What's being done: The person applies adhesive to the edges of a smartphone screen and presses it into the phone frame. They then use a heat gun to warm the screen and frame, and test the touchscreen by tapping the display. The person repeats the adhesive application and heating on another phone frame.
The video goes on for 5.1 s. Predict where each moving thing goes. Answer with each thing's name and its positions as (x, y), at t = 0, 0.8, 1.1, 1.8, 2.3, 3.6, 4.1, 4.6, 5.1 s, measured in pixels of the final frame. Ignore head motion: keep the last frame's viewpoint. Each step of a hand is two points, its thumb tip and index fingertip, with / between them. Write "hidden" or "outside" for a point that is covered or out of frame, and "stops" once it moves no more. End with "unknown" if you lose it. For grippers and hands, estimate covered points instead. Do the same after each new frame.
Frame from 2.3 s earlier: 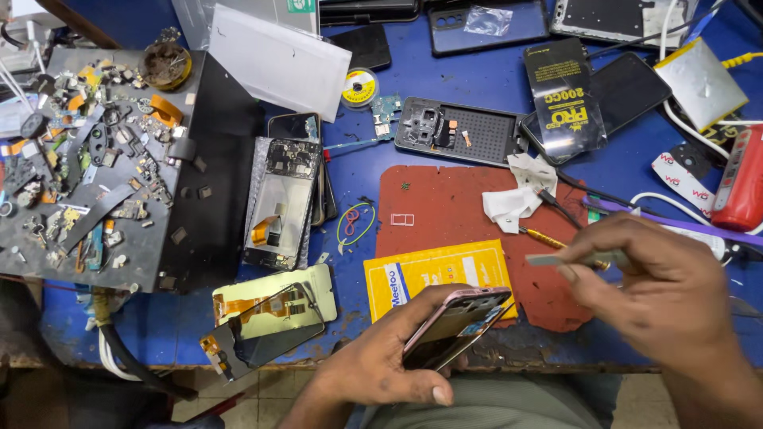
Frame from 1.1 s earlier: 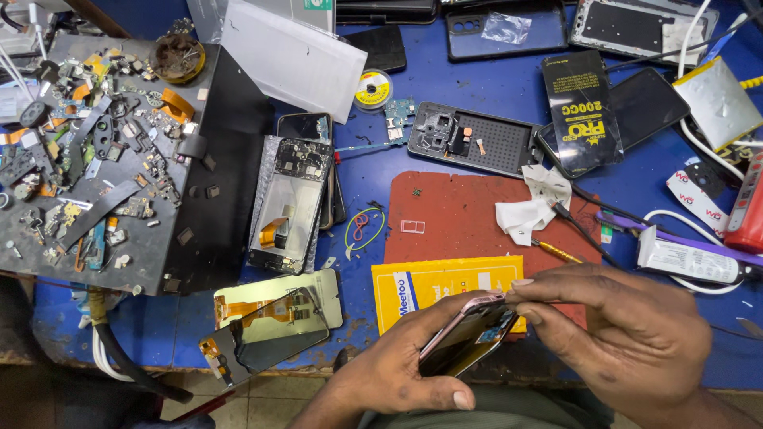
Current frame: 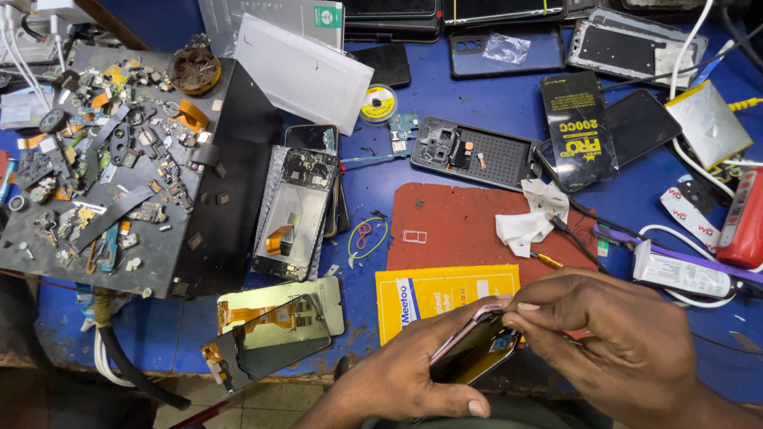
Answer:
pink-framed smartphone with new screen: (475, 342) (474, 328) (487, 335) (501, 336) (516, 333) (533, 327) stops
thin metal blade: (507, 310) (526, 298) (523, 306) (546, 306) (560, 306) (587, 299) (563, 307) (596, 287) (624, 268)
left hand: (493, 417)/(495, 300) (489, 398)/(505, 294) (505, 402)/(509, 301) (514, 393)/(520, 301) (526, 386)/(536, 300) (541, 374)/(545, 300) (546, 380)/(544, 304) (542, 380)/(547, 303) (548, 377)/(548, 303)
right hand: (516, 323)/(539, 318) (558, 307)/(581, 302) (536, 319)/(556, 310) (531, 323)/(557, 318) (577, 312)/(594, 302) (599, 299)/(621, 293) (570, 317)/(586, 306) (557, 315)/(579, 309) (642, 276)/(651, 271)

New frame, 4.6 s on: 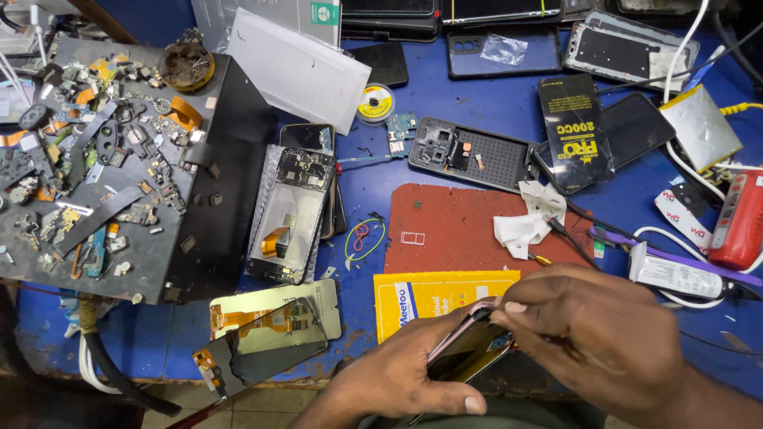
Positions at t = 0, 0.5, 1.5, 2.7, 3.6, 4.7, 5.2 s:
pink-framed smartphone with new screen: (472, 342) (474, 337) (436, 379) (389, 382) (367, 330) (381, 333) (383, 305)
thin metal blade: (548, 282) (589, 257) (523, 251) stops
left hand: (480, 411)/(496, 306) (484, 407)/(499, 305) outside/(467, 304) outside/(422, 329) (304, 354)/(404, 303) (361, 347)/(393, 305) (346, 326)/(361, 296)
right hand: (499, 319)/(526, 311) (613, 268)/(624, 261) (491, 362)/(482, 327) (437, 395)/(428, 346) (416, 315)/(407, 269) (393, 360)/(392, 310) (412, 317)/(415, 275)

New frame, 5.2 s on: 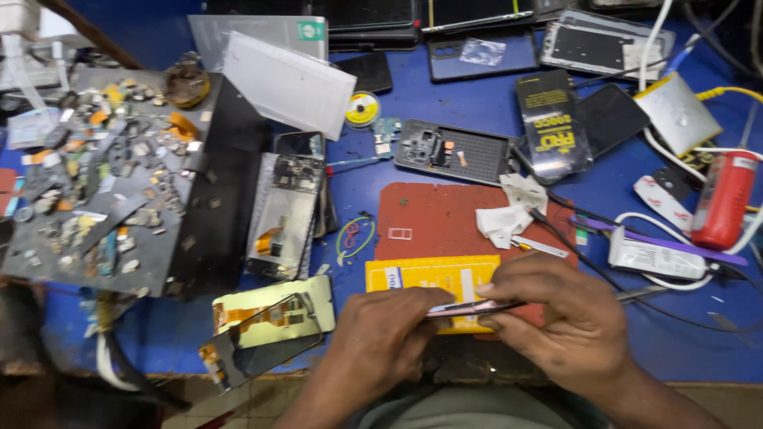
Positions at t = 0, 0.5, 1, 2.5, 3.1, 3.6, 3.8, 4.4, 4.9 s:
pink-framed smartphone with new screen: (465, 310) (477, 315) (474, 304) (507, 302) (503, 298) (500, 297) stops
black and white glue tube: (658, 256) (658, 256) (734, 289) (637, 301) (624, 300) stops
left hand: (434, 326)/(446, 303) (455, 353)/(466, 313) (448, 322)/(465, 299) (483, 317)/(489, 290) (480, 310)/(488, 295) (476, 310)/(484, 295) stops
right hand: (489, 318)/(492, 288) (678, 282)/(670, 245) (691, 277)/(709, 239) (626, 329)/(648, 311) (591, 325)/(609, 311) (586, 328)/(599, 314) stops

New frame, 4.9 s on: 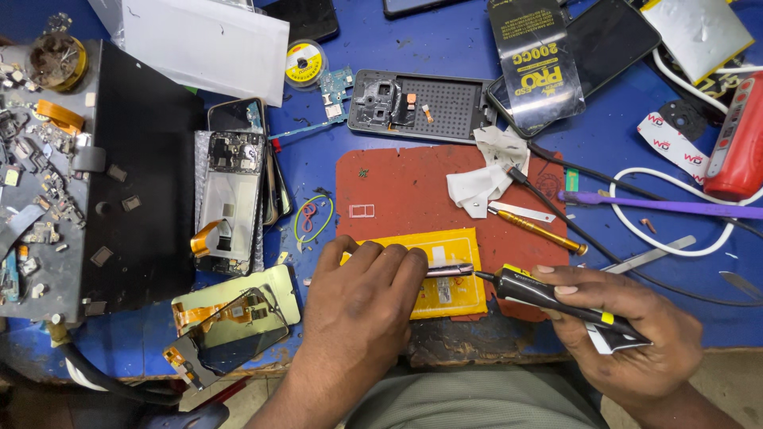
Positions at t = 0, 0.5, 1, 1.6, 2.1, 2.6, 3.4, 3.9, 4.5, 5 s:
pink-framed smartphone with new screen: (432, 272) (430, 270) (432, 268) (418, 270) (427, 265) (423, 266) (422, 258) (416, 262) (422, 264) (403, 269)
black and white glue tube: (570, 305) (569, 304) (567, 301) (639, 280) (575, 307) (541, 317) (577, 300) (664, 218) (597, 253) (408, 287)
left hand: (400, 297)/(414, 266) (401, 293)/(415, 264) (398, 301)/(415, 264) (381, 276)/(394, 262) (391, 270)/(403, 258) (396, 271)/(405, 259) (393, 264)/(398, 252) (382, 273)/(396, 256) (416, 262)/(422, 230) (440, 284)/(436, 272)
right hand: (551, 306)/(574, 285) (551, 304)/(573, 283) (550, 303)/(572, 283) (611, 278)/(648, 253) (555, 306)/(586, 275) (524, 314)/(547, 289) (551, 295)/(585, 270) (660, 209)/(697, 206) (607, 249)/(631, 246) (580, 407)/(597, 393)

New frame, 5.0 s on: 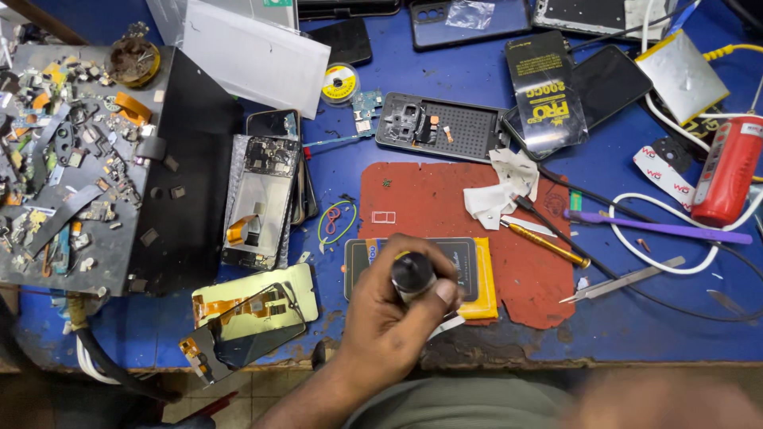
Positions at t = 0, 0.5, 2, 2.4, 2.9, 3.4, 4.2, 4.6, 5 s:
pink-framed smartphone with new screen: (411, 269) (411, 269) (411, 269) (411, 269) (440, 276) (459, 288) (459, 290) (461, 288) (466, 279)
black and white glue tube: (417, 284) (446, 298) (454, 294) (538, 256) (638, 190) stops
left hand: (450, 286)/(446, 273) (480, 304)/(466, 298) (466, 303)/(460, 275) (477, 290)/(464, 214) (426, 288)/(437, 250) (442, 288)/(435, 264) (446, 294)/(438, 271) (449, 293)/(442, 271) (458, 284)/(451, 260)
right hand: (618, 423)/(640, 403) (570, 314)/(553, 295) (505, 305)/(508, 258) (556, 274)/(571, 242) (600, 235)/(614, 219) (481, 307)/(485, 270) (464, 295)/(472, 268) (470, 298)/(471, 268) (479, 287)/(482, 260)

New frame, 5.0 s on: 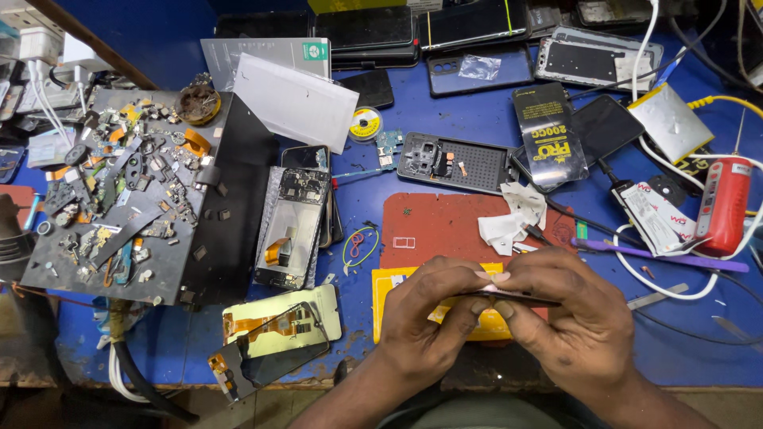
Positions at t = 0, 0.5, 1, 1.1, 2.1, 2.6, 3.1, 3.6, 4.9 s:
pink-framed smartphone with new screen: (495, 296) (510, 283) (479, 283) (480, 293) (459, 188) (459, 204) (445, 199) (460, 204) (507, 204)
left hand: (485, 303)/(479, 279) (498, 307)/(483, 251) (441, 280)/(440, 266) (442, 284)/(441, 266) (397, 156)/(488, 152) (398, 174)/(486, 177) (385, 168)/(469, 165) (403, 174)/(489, 170) (463, 189)/(466, 187)
right hand: (503, 307)/(507, 280) (547, 287)/(560, 254) (541, 301)/(545, 247) (528, 309)/(517, 258) (487, 221)/(509, 147) (484, 240)/(492, 172) (482, 261)/(494, 170) (480, 258)/(494, 171) (522, 235)/(512, 210)

